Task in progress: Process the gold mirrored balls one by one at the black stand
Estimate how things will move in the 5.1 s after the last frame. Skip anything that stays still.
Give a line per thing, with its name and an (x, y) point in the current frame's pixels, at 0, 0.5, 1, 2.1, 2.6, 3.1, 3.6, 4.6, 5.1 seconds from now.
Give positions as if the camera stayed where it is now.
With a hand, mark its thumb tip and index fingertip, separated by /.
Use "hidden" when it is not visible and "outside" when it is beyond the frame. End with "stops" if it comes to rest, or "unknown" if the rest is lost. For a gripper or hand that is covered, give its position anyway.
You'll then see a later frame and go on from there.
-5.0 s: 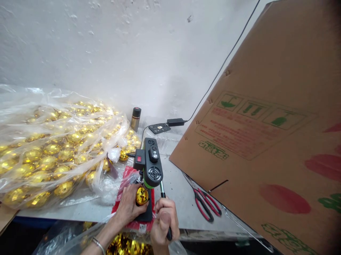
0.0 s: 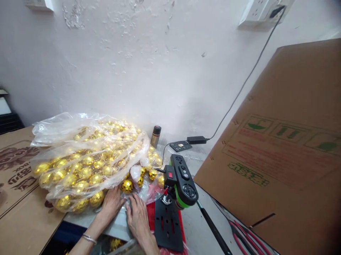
gold mirrored ball: hidden hidden (141, 187) (153, 207) (162, 215) (164, 219) (167, 220) (168, 223) (169, 224)
black-handled drill press lever: (215, 231) (215, 231) (215, 231) (215, 231) (215, 231) (215, 231) (215, 231) (207, 252) (206, 252)
left hand: (121, 196)/(123, 184) (138, 183)/(145, 182) (134, 180)/(139, 176) (155, 204)/(153, 200) (164, 220)/(159, 205) (166, 227)/(163, 208) (170, 228)/(169, 213) (170, 233)/(169, 215) (170, 233)/(170, 215)
right hand: (130, 207)/(127, 198) (131, 216)/(126, 206) (130, 218)/(127, 207) unknown

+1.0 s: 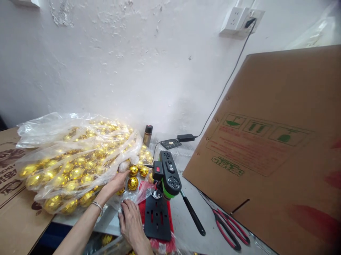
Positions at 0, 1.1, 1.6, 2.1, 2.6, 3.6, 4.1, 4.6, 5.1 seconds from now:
gold mirrored ball: (133, 184) (144, 202) (153, 209) (154, 212) (157, 213) (158, 216) (159, 216) (159, 216) (156, 226)
black-handled drill press lever: (194, 215) (194, 215) (194, 215) (194, 215) (194, 215) (188, 233) (187, 234) (182, 239) (196, 220)
left hand: (126, 178)/(131, 174) (146, 199)/(144, 195) (155, 214)/(150, 200) (157, 219)/(154, 202) (160, 220)/(159, 206) (160, 224)/(160, 208) (161, 225)/(160, 208) (161, 224)/(160, 208) (161, 243)/(155, 213)

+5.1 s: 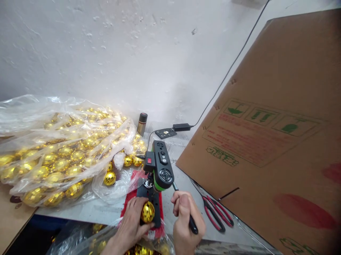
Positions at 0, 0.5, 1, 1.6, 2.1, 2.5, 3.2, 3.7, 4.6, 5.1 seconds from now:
gold mirrored ball: (109, 178) (111, 177) (117, 180) (135, 190) (146, 198) (150, 200) (150, 201) (150, 201) (151, 200) hidden
black-handled drill press lever: (187, 214) (179, 220) (179, 221) (185, 215) (185, 217) (183, 218) (178, 226) (177, 226) (179, 224) (180, 216)
left hand: (152, 227)/(147, 200) (111, 179)/(111, 171) (119, 182)/(118, 174) (135, 185)/(133, 182) (147, 204)/(145, 189) (150, 208)/(150, 192) (149, 210)/(151, 194) (149, 209)/(151, 194) (151, 210)/(152, 193) (128, 171)/(130, 167)
right hand: (181, 200)/(173, 215) (176, 207)/(168, 221) (175, 208)/(168, 222) (180, 198)/(170, 213) (180, 199)/(171, 214) (178, 204)/(169, 216) (173, 216)/(165, 223) (173, 216)/(165, 224) (175, 208)/(166, 216) (175, 203)/(166, 213)

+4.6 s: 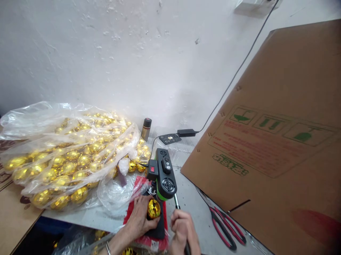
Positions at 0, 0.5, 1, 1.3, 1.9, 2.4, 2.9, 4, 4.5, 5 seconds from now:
gold mirrored ball: (132, 166) (131, 167) (134, 171) (133, 197) (148, 209) (145, 213) (129, 207) (151, 208) stops
black-handled drill press lever: (183, 235) (184, 227) (183, 229) (189, 224) (187, 227) (187, 228) (187, 227) (187, 227) (187, 229) (182, 236)
left hand: (154, 219)/(155, 200) (131, 177)/(133, 172) (137, 174)/(134, 165) (138, 194)/(135, 186) (148, 218)/(150, 200) (146, 221)/(146, 202) (126, 197)/(134, 200) (150, 217)/(153, 198) (154, 218)/(154, 200) (152, 219)/(154, 203)
right hand: (179, 218)/(170, 226) (179, 212)/(169, 223) (178, 214)/(169, 226) (182, 204)/(173, 219) (181, 208)/(171, 220) (182, 210)/(172, 221) (181, 208)/(171, 220) (181, 209)/(172, 222) (181, 211)/(172, 223) (178, 223)/(168, 232)

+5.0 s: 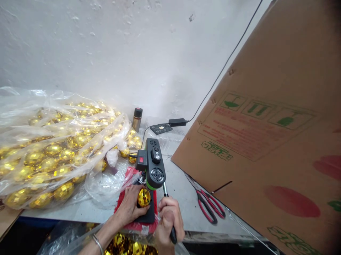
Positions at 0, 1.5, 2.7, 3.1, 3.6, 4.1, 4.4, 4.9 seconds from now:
gold mirrored ball: (133, 157) (133, 157) (132, 158) (126, 181) (140, 197) (144, 197) stops
black-handled drill press lever: (170, 221) (166, 219) (171, 217) (173, 216) (173, 217) (178, 211) (170, 219) (169, 220)
left hand: (144, 206)/(146, 191) (145, 207)/(146, 191) (139, 159)/(137, 155) (128, 174)/(129, 172) (141, 201)/(137, 187) (144, 202)/(143, 187) stops
right hand: (167, 210)/(157, 218) (164, 213)/(154, 219) (168, 204)/(158, 214) (169, 200)/(158, 212) (169, 201)/(160, 214) (172, 194)/(161, 205) (168, 205)/(157, 215) (168, 209)/(157, 217)

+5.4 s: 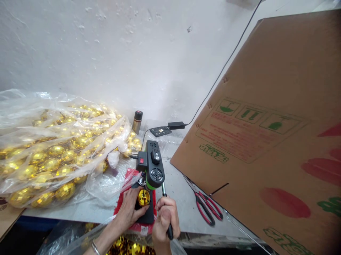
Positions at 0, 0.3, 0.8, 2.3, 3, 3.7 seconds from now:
gold mirrored ball: (102, 166) (102, 166) (102, 166) (100, 165) (115, 190) (135, 197)
left hand: (144, 205)/(144, 190) (145, 205)/(145, 189) (145, 205)/(145, 189) (99, 167)/(107, 162) (117, 192)/(120, 182) (136, 202)/(133, 188)
right hand: (166, 208)/(156, 214) (165, 209)/(156, 214) (166, 208)/(156, 214) (166, 201)/(157, 210) stops

